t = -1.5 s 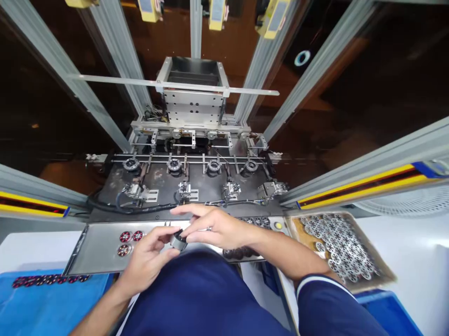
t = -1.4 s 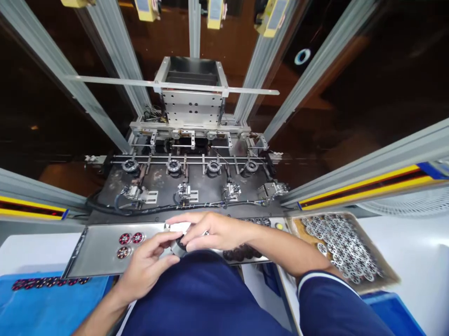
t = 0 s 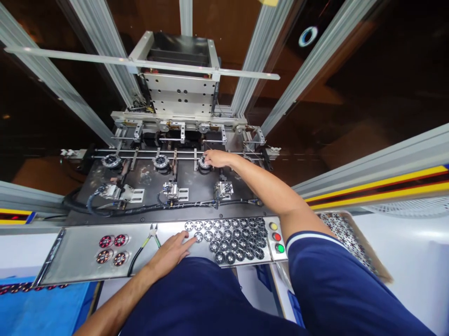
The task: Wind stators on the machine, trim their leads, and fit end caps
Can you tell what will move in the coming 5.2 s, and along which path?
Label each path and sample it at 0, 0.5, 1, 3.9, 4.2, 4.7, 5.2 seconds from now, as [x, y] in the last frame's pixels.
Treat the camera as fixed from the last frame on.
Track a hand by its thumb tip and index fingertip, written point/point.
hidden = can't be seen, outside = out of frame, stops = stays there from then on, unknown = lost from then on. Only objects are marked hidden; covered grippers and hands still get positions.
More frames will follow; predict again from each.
dark unwound stator core: [199, 237] [189, 242] [158, 252] [245, 163] stops
left hand: [187, 250]/[196, 240] [191, 249]/[191, 241] [153, 257]/[154, 242] [115, 245]/[102, 228] [116, 246]/[102, 229] [92, 244]/[87, 235] [95, 244]/[90, 236]
right hand: [201, 165]/[200, 161] [214, 167]/[205, 165] [164, 264]/[151, 236] [246, 174]/[243, 165] [266, 186]/[264, 166] [271, 263]/[283, 248] [277, 246]/[282, 235]

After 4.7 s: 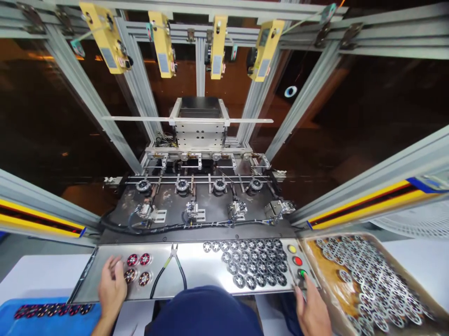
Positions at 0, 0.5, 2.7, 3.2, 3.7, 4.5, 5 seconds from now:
left hand: [120, 263]/[114, 255] [122, 262]/[117, 256] [233, 306]/[238, 301] [167, 271]/[176, 261] [119, 259]/[120, 255] [119, 260]/[124, 256] [119, 259]/[124, 256]
right hand: [295, 292]/[305, 274] [298, 272]/[301, 260] unknown

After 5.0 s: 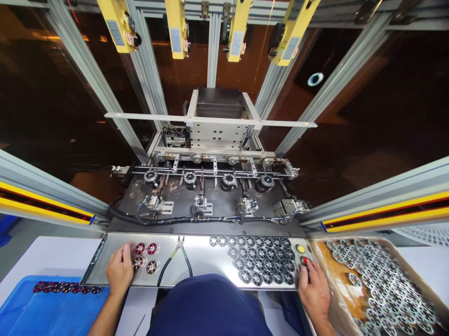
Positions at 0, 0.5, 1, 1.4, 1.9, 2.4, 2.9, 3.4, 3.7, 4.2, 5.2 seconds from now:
left hand: [128, 248]/[133, 244] [129, 246]/[132, 245] [128, 247]/[132, 244] [128, 248]/[133, 245] [128, 248]/[133, 245] [128, 248]/[132, 244] [129, 248]/[132, 245] [128, 248]/[132, 245] [129, 247]/[132, 244] [129, 248]/[133, 245] [100, 277]/[103, 268]
right hand: [302, 271]/[305, 260] [302, 271]/[305, 259] [302, 270]/[304, 259] [302, 270]/[305, 260] [302, 270]/[305, 260] [302, 270]/[305, 260] [302, 270]/[304, 260] [299, 275]/[301, 260] [299, 274]/[302, 260] [304, 272]/[304, 260] [145, 184]/[145, 180]

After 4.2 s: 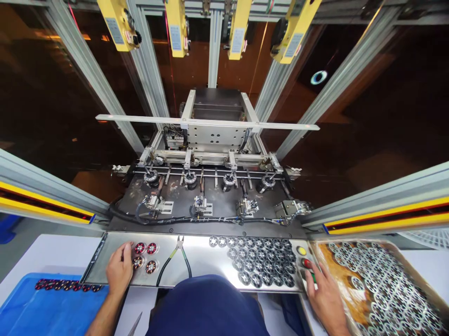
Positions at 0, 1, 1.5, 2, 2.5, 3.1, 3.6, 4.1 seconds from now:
left hand: [128, 247]/[132, 244] [99, 275]/[102, 266] [142, 190]/[143, 181] [155, 186]/[155, 175] [153, 190]/[154, 176] [182, 187]/[180, 178] [190, 190]/[192, 178] [185, 191]/[193, 179]
right hand: [305, 273]/[305, 261] [145, 183]/[144, 179] [154, 171]/[158, 169] [150, 168]/[153, 167] [183, 170]/[184, 172] [194, 178]/[195, 174] [193, 171]/[196, 171] [214, 176]/[215, 175]

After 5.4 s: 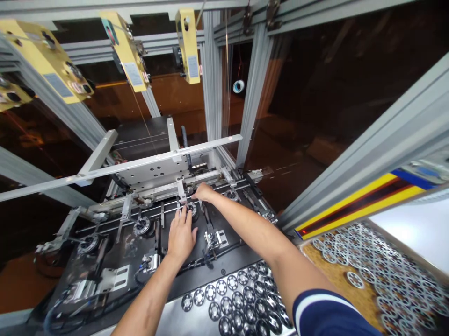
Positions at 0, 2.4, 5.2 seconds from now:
left hand: [192, 227]/[191, 211] [225, 217]/[235, 199] unknown
right hand: [188, 195]/[191, 192] [239, 189]/[240, 190] [305, 322]/[309, 303]

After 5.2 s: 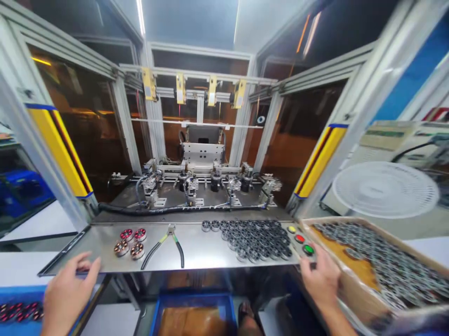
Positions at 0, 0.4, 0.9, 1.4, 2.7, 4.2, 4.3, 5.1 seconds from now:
copper-wound stator: [121, 248] [121, 248] [121, 248] [120, 286] outside outside outside outside
right hand: [304, 255]/[308, 242] [315, 262]/[315, 251] [308, 260]/[310, 249] [271, 286]/[267, 264] outside outside outside outside

